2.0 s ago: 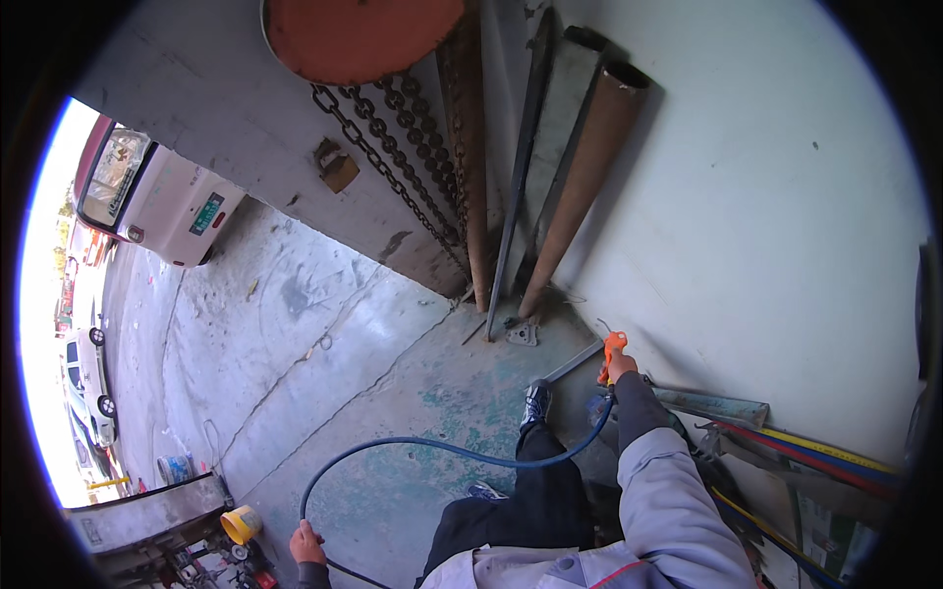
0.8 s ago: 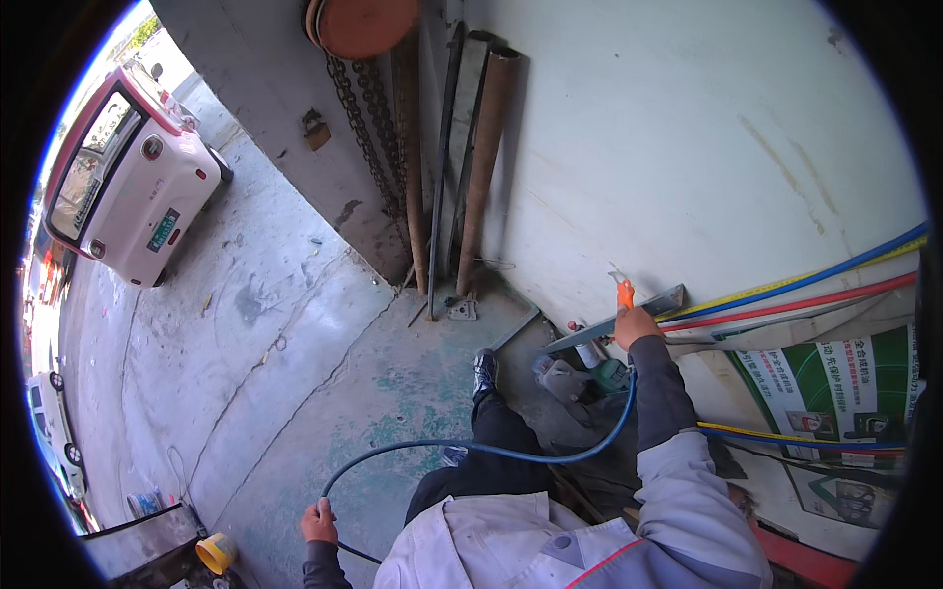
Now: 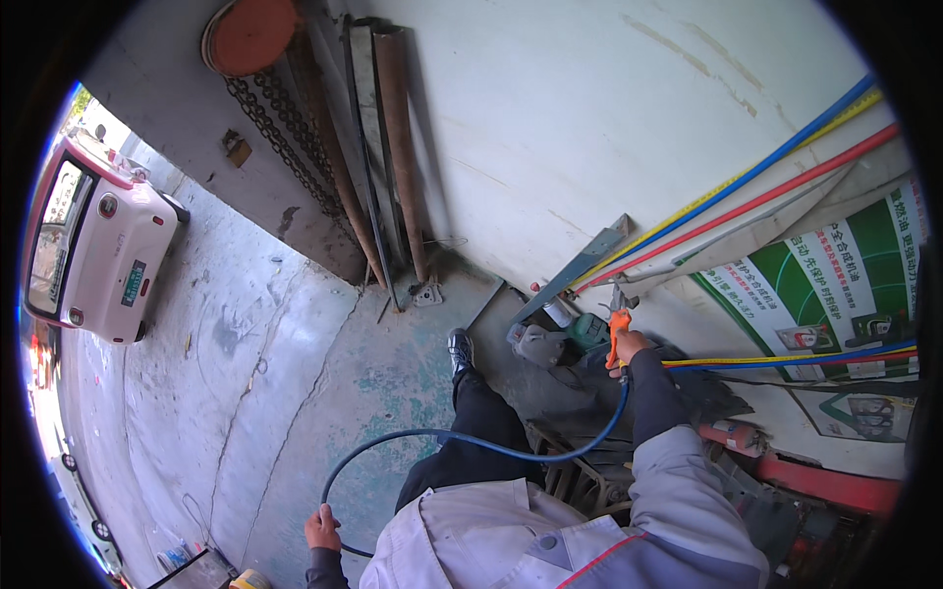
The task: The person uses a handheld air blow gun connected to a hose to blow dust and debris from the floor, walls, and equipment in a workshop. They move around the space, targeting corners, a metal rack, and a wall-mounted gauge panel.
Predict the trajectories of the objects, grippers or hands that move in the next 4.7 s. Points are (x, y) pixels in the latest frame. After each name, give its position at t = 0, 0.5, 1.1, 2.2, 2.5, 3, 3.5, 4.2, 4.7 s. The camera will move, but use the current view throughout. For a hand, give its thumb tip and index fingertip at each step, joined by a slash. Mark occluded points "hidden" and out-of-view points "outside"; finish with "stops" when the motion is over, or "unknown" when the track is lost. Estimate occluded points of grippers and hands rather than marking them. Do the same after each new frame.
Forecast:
orange air blow gun: (619, 325) (599, 342) (557, 331) (616, 408) (584, 423) (535, 416) (438, 386) (381, 336) (307, 482)
blue air hose: (464, 437) (444, 435) (434, 425) (454, 446) (440, 445) (393, 433) (355, 468) (369, 475) (317, 456)
left hand: (323, 504)/(333, 523) (309, 508)/(320, 529) (309, 512)/(317, 535) (315, 514)/(326, 536) (316, 512)/(328, 534) (314, 530)/(333, 551) (316, 572)/(346, 588) (328, 538)/(320, 548) (199, 440)/(206, 429)
right hand: (617, 330)/(610, 345) (592, 350)/(593, 361) (550, 339)/(554, 350) (612, 399)/(609, 400) (584, 418)/(578, 425) (535, 409)/(534, 423) (435, 384)/(437, 398) (384, 347)/(395, 363) (327, 500)/(331, 483)

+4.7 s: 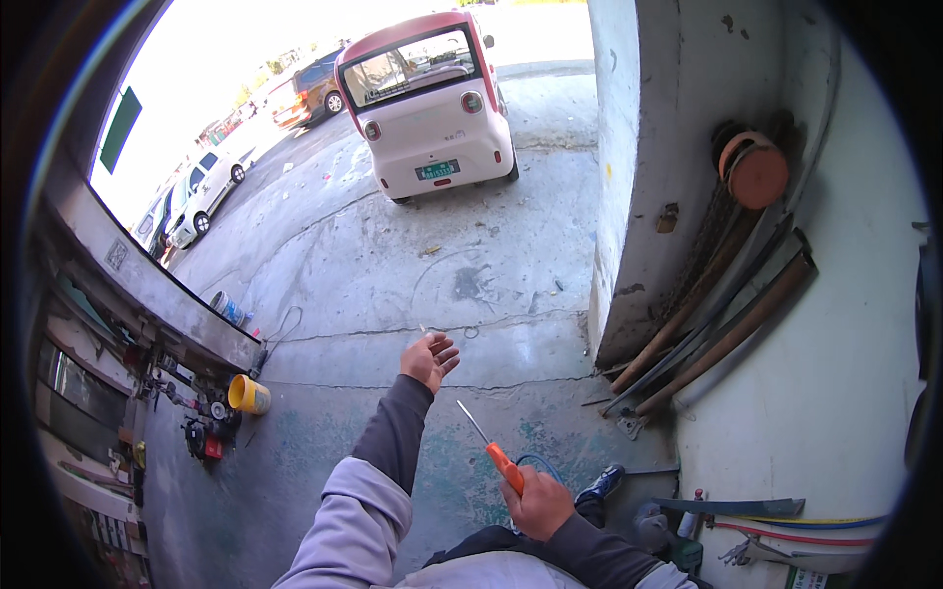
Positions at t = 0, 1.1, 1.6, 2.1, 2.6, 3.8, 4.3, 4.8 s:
orange air blow gun: (504, 464) (383, 487) (404, 481) (403, 474) (637, 378) (834, 279) (839, 258) hidden
blue air hose: (536, 459) (466, 523) (476, 543) (442, 562) (591, 501) (627, 467) (656, 493) (703, 538)
left hand: (430, 335)/(443, 336) (383, 484)/(407, 474) (419, 484)/(417, 478) (430, 475)/(433, 475) (579, 428)/(581, 418) (451, 492)/(451, 489) (470, 489)/(470, 485) (442, 463)/(433, 456)
right hand: (504, 489)/(517, 482) (338, 449)/(359, 458) (357, 378)/(361, 395) (412, 429)/(421, 415) (617, 414)/(603, 416) (836, 297)/(811, 300) (841, 277)/(830, 279) unknown

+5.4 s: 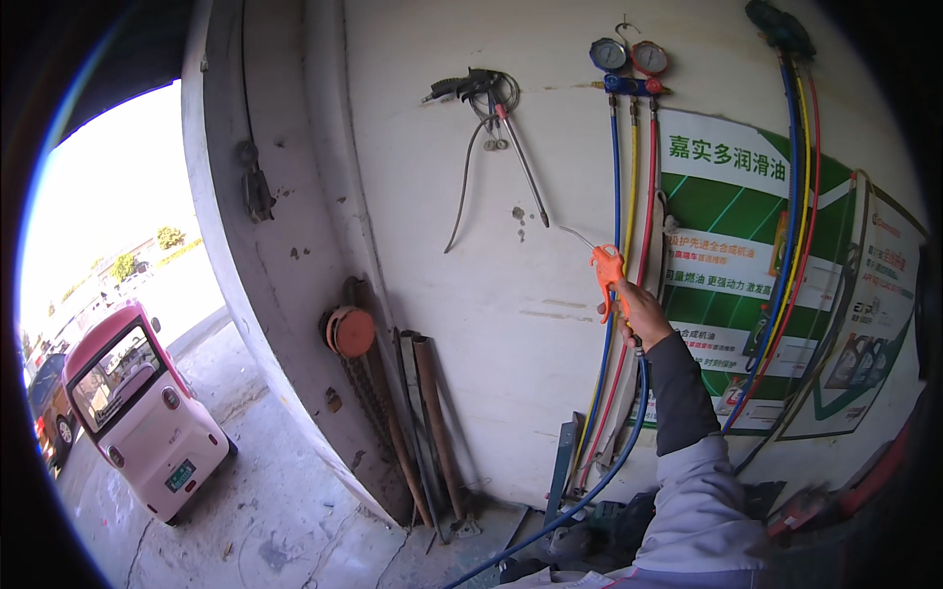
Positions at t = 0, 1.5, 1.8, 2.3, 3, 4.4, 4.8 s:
orange air blow gun: (607, 269) (737, 297) (744, 254) (749, 138) (638, 85) (684, 136) (858, 119)
blue air hose: (575, 509) (668, 543) (659, 537) (679, 472) (649, 440) (676, 466) (719, 370)
right hand: (626, 278)/(606, 289) (756, 318)/(734, 323) (764, 266)/(742, 277) (766, 144)/(744, 158) (650, 93)/(641, 114) (707, 145)/(696, 161) (856, 128)/(846, 132)

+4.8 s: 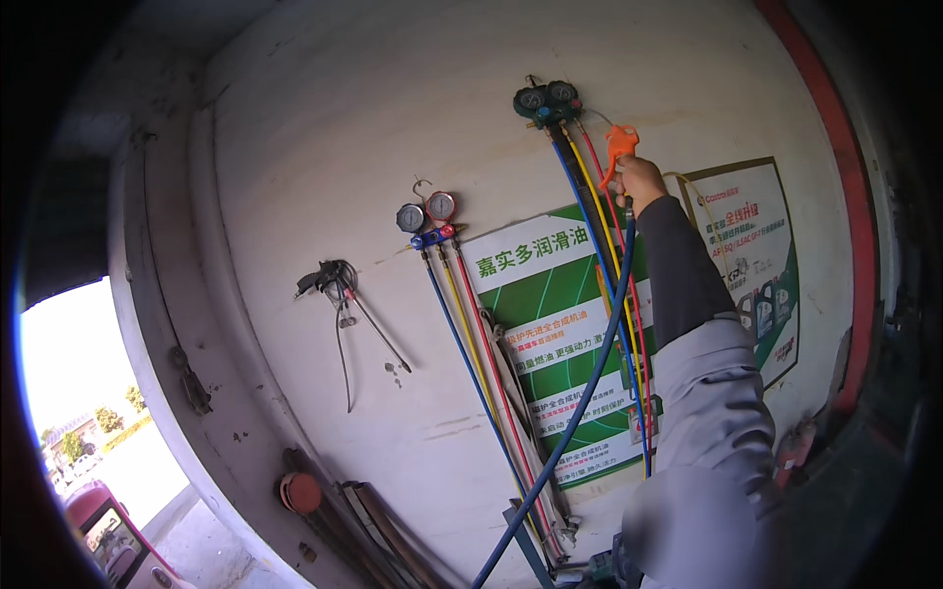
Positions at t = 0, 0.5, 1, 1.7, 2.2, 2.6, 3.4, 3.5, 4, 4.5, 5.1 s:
orange air blow gun: (620, 147) (583, 138) (472, 151) (284, 174) (382, 111) outside hidden hidden hidden hidden hidden
blue air hose: (575, 421) (594, 445) (473, 437) (415, 464) (373, 455) (463, 564) hidden hidden hidden hidden hidden
right hand: (621, 157)/(613, 169) (585, 144)/(578, 158) (473, 155)/(467, 170) (289, 189)/(293, 204) (383, 110)/(373, 129) (405, 1)/(404, 25) unknown

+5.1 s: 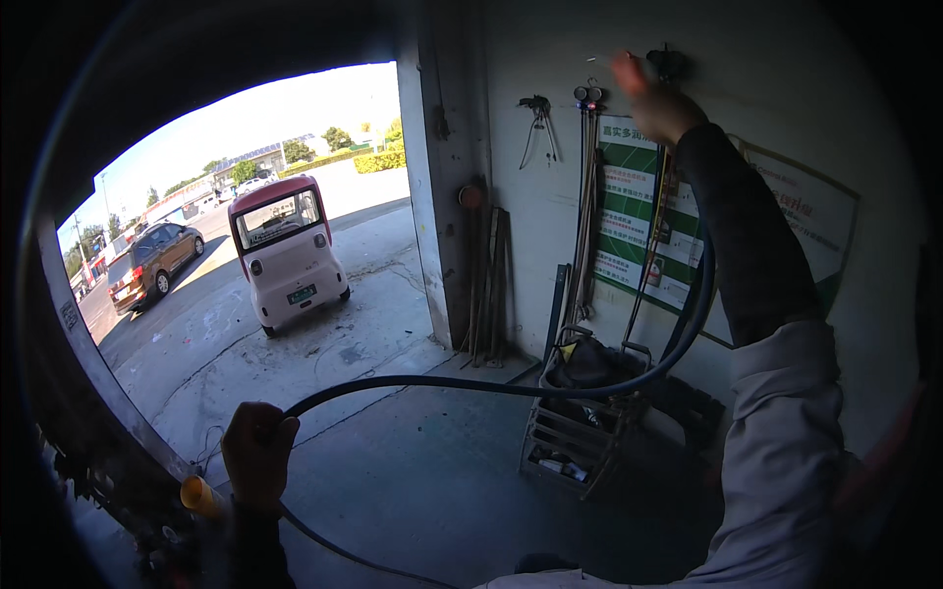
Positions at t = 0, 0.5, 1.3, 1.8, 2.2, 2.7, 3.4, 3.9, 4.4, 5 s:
orange air blow gun: (629, 75) (676, 349) (831, 416) (904, 335) (915, 236) (840, 166) (729, 302) (745, 436) (730, 515) (681, 478)
blue air hose: (523, 390) (557, 521) (745, 499) (842, 411) (856, 331) (837, 316) (785, 432) (741, 475) (690, 508) (639, 583)
left hand: (292, 423)/(275, 419) (371, 537)/(361, 537) (596, 505)/(586, 505) (696, 413)/(690, 412) (748, 362)/(744, 361) (765, 422)/(762, 426) (763, 514)/(754, 518) (678, 497)/(666, 485) (646, 544)/(631, 529) outside
right hand: (642, 114)/(643, 114) (678, 361)/(674, 375) (832, 423)/(820, 429) (905, 341)/(895, 345) (914, 237)/(908, 247) (836, 180)/(835, 185) (737, 316)/(733, 312) (756, 445)/(753, 432) (744, 520)/(735, 509) (682, 476)/(677, 486)

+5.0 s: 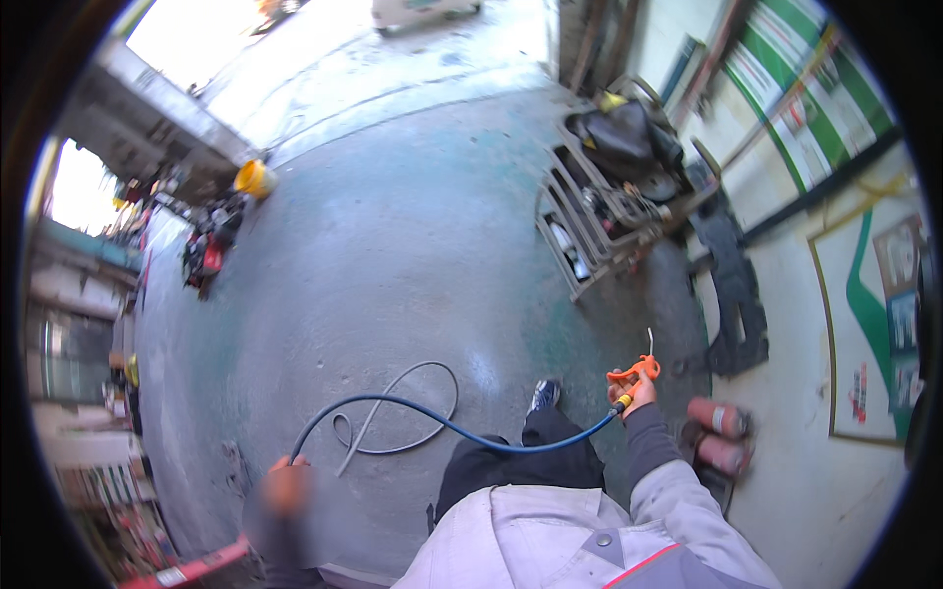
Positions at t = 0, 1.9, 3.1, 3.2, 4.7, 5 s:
orange air blow gun: (641, 371) (518, 539) (446, 305) (439, 298) (269, 327) (260, 282)
blue air hose: (449, 426) (426, 587) (324, 370) (320, 362) (269, 381) (256, 349)
left hand: (303, 457)/(305, 468) (327, 554)/(313, 551) (241, 415)/(246, 425) (239, 415)/(245, 424) (254, 431)/(262, 440) (244, 402)/(253, 411)
right hand: (644, 370)/(629, 374) (508, 544)/(521, 541) (437, 314)/(446, 314) (430, 309)/(439, 307) (272, 328)/(276, 324) (261, 285)/(267, 277)

